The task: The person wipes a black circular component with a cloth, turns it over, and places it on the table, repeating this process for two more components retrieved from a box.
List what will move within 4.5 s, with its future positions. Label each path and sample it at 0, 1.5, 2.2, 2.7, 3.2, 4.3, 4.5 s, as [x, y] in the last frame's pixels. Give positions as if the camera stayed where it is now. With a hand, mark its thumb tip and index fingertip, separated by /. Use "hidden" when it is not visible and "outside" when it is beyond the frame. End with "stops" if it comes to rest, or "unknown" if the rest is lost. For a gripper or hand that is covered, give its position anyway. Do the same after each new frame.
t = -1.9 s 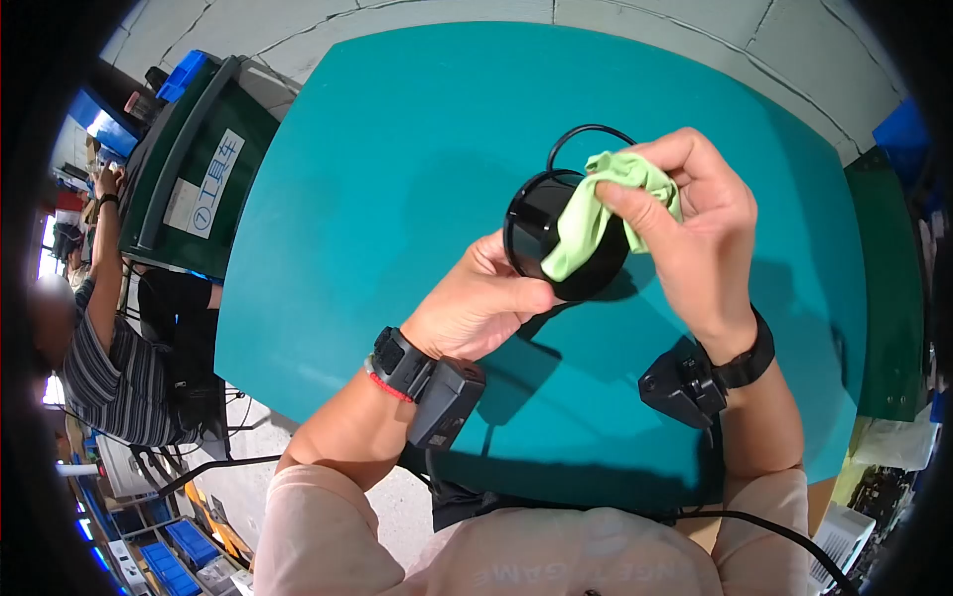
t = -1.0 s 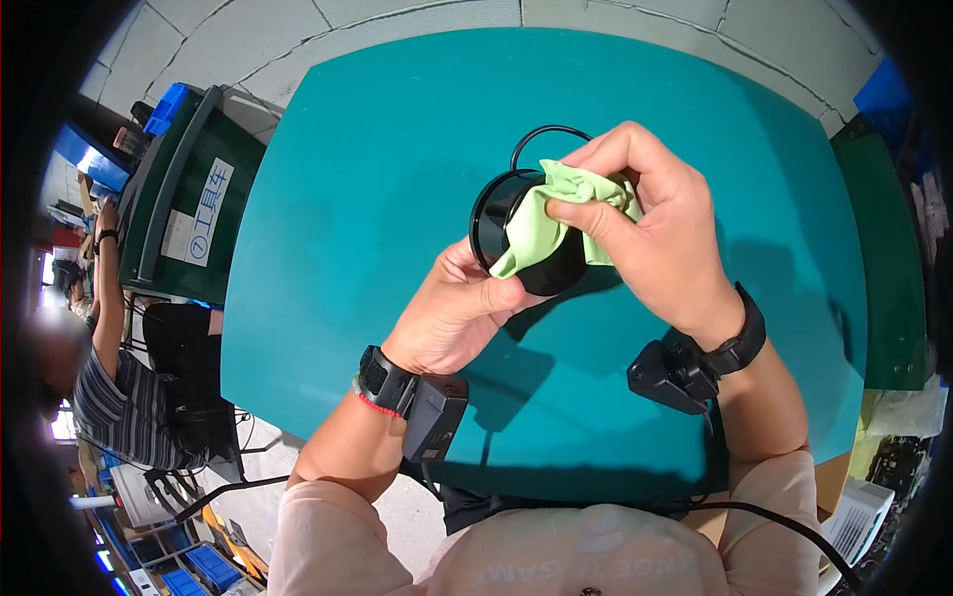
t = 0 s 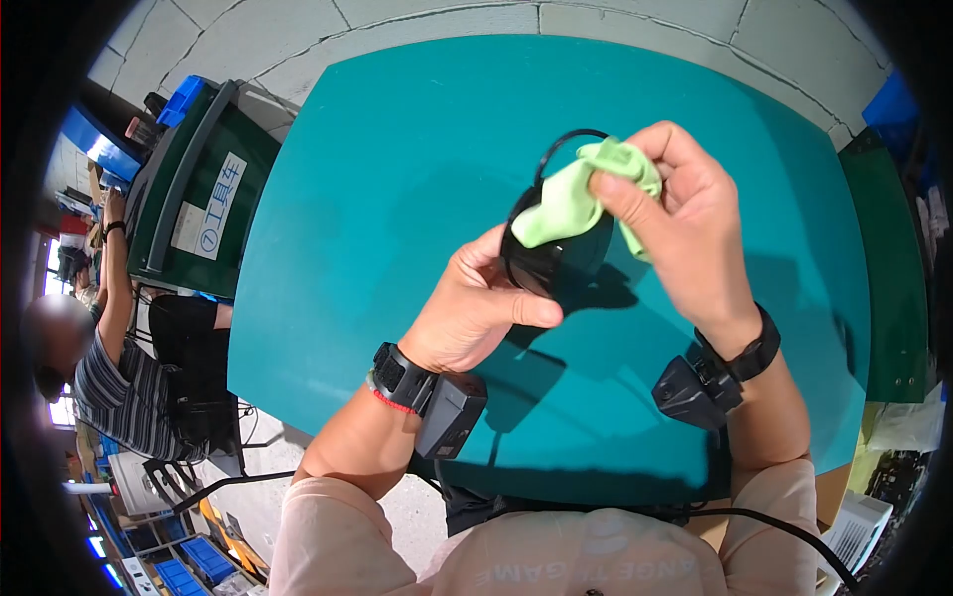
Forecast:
light green cloth: [588, 191] [549, 243] [550, 242] [562, 247] [551, 243] [724, 148] [762, 184]
plain black circular component with cable: [554, 250] [539, 218] [525, 219] [580, 295] [522, 210] [544, 237] [551, 251]
left hand: [556, 309]/[553, 225] [506, 239]/[549, 215] [524, 246]/[538, 200] [573, 302]/[560, 218] [448, 197]/[535, 195] [473, 228]/[553, 205] [481, 244]/[539, 232]
right hand: [595, 187]/[613, 176] [558, 244]/[567, 222] [556, 236]/[572, 223] [560, 240]/[579, 224] [568, 233]/[587, 201] [748, 146]/[749, 128] [760, 144]/[766, 123]

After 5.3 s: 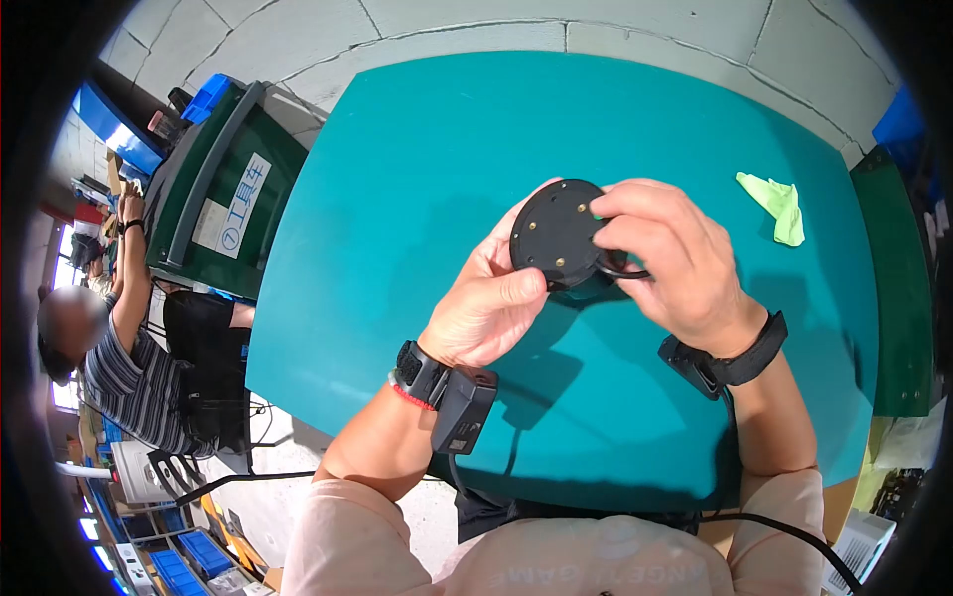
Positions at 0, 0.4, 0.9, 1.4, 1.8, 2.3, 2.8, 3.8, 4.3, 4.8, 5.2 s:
plain black circular component with cable: [563, 234] [571, 227] [514, 190] [370, 101] [375, 101] [369, 85] [369, 77] stops
black circular component with blue and green stickers: hidden hidden hidden hidden hidden hidden hidden [815, 536] [815, 536] [809, 504] [807, 495]
left hand: [540, 273]/[559, 190] [549, 264]/[558, 191] [499, 188]/[489, 208] [362, 87]/[354, 108] [357, 107]/[340, 103] [373, 92]/[355, 88] [369, 82]/[367, 85] [507, 271]/[490, 259] [498, 261]/[484, 254] [485, 257]/[474, 248] [468, 255]/[454, 243]
right hand: [622, 254]/[617, 233] [601, 252]/[621, 208] [615, 224]/[601, 208] [610, 225]/[598, 214] [605, 226]/[593, 216] [601, 229]/[592, 221] [601, 227]/[591, 224] [657, 251]/[644, 244] [822, 529]/[818, 527] [787, 504]/[797, 515] [783, 497]/[798, 507]

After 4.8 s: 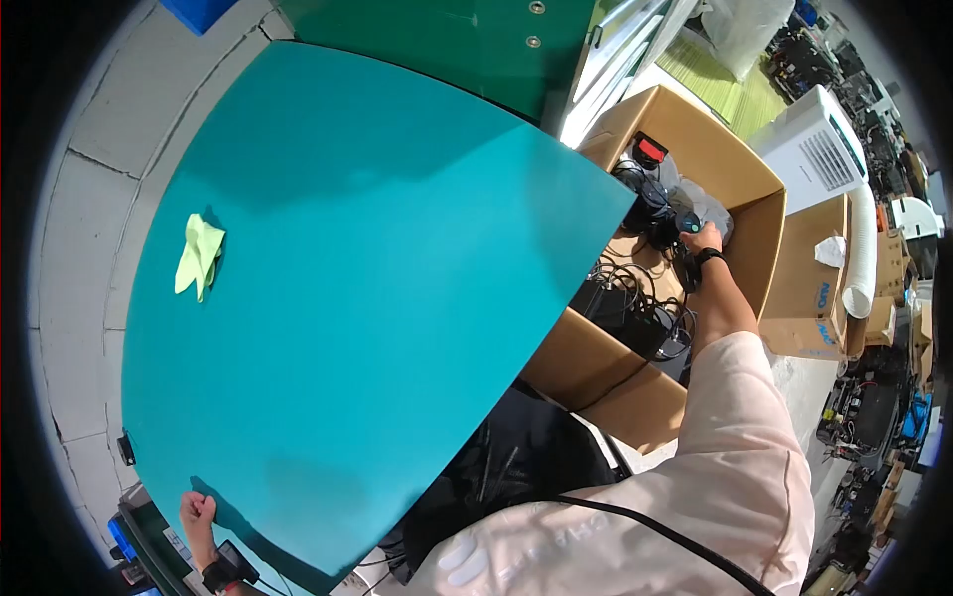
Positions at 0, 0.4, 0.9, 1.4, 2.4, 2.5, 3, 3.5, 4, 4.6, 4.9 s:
black circular component with blue and green stickers: [689, 223] [679, 215] [758, 195] hidden [177, 480] [177, 481] [176, 490] [183, 482] [181, 486] stops
left hand: [208, 499]/[202, 503] [208, 505]/[200, 508] [188, 498]/[191, 499] [159, 534]/[176, 522] [185, 499]/[185, 472] [185, 502]/[181, 473] [197, 508]/[183, 480] [172, 498]/[174, 467] [168, 504]/[175, 471] [171, 511]/[168, 481] [163, 513]/[163, 487]
right hand: [681, 237]/[707, 226] [672, 234]/[701, 217] [746, 173]/[753, 178] unknown

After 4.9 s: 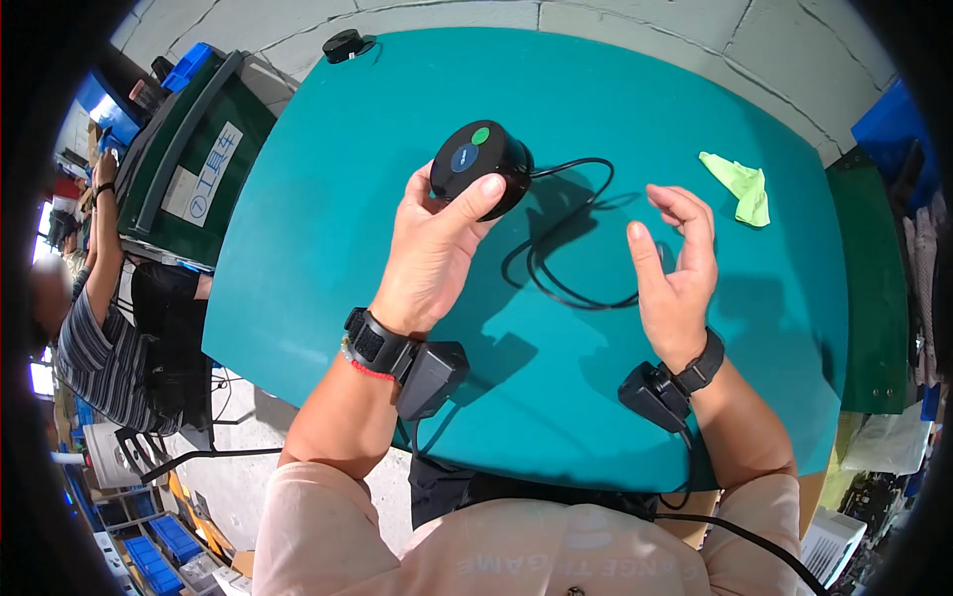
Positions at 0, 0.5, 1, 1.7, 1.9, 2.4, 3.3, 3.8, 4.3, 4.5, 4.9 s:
light green cloth: [742, 186] [734, 177] [540, 222] [591, 203] [612, 205] [706, 182] stops
black circular component with blue and green stickers: [481, 170] [521, 195] [543, 268] [537, 208] [534, 215] [511, 202] [440, 180] [457, 179] [478, 174] [486, 176] [518, 185]
left hand: [496, 179]/[484, 154] [554, 238]/[502, 156] [581, 298]/[553, 191] [505, 187]/[546, 192] [508, 188]/[548, 192] [459, 159]/[537, 185] [389, 154]/[468, 157] [402, 154]/[491, 161] [413, 151]/[512, 160] [416, 152]/[515, 158] [443, 159]/[555, 184]
right hand: [644, 223]/[657, 193] [739, 206]/[735, 184] [575, 275]/[569, 207] [621, 241]/[596, 202] [651, 231]/[618, 199] [623, 228]/[624, 191] [695, 194]/[688, 204] [606, 290]/[595, 247] [598, 254]/[593, 245] [592, 261]/[587, 256] [643, 211]/[633, 188]

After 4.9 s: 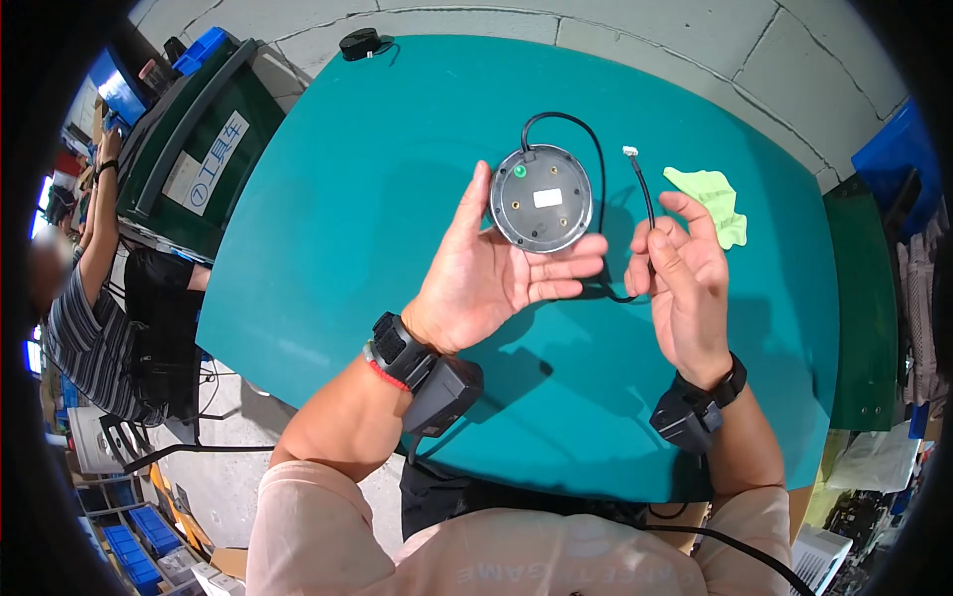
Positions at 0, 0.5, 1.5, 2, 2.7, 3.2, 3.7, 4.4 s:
black circular component with blue and green stickers: [541, 198] [571, 240] [589, 255] [604, 228] [591, 258] [599, 274] [422, 134] [346, 69]
left hand: [468, 166]/[574, 200] [587, 268]/[567, 196] [548, 223]/[569, 196] [581, 283]/[573, 230] [564, 242]/[575, 252] [578, 258]/[589, 234] [403, 112]/[419, 122] [328, 57]/[330, 66]
right hand: [659, 231]/[650, 209] [598, 276]/[611, 202] [602, 283]/[620, 220] [649, 250]/[624, 219] [647, 241]/[636, 212] [664, 231]/[623, 192] [621, 254]/[590, 231] [596, 264]/[578, 253]

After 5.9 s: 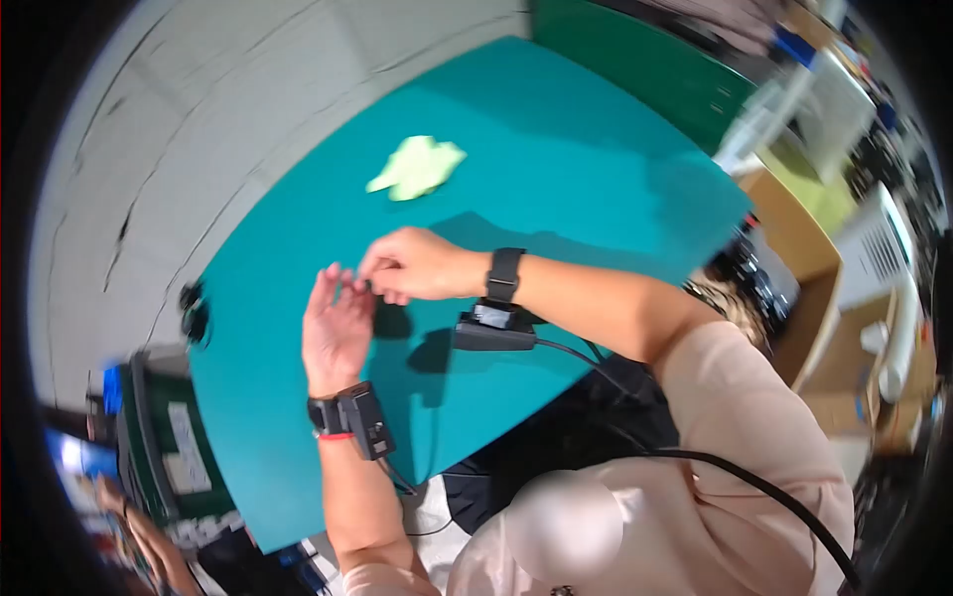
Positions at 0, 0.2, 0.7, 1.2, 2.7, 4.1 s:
light green cloth: [417, 167] [417, 167] [417, 167] [417, 167] [417, 167] [311, 280]
black circular component with cable: hidden hidden hidden hidden [333, 310] [311, 314]
left hand: [318, 275]/[332, 273] [329, 288]/[345, 291] [323, 294]/[337, 292] [319, 305]/[332, 299] [317, 303]/[344, 269] [336, 319]/[305, 274]
right hand: [377, 276]/[372, 281] [606, 190]/[583, 183] [797, 317]/[800, 318] [768, 306]/[785, 291] [363, 338]/[296, 285] [310, 283]/[295, 266]

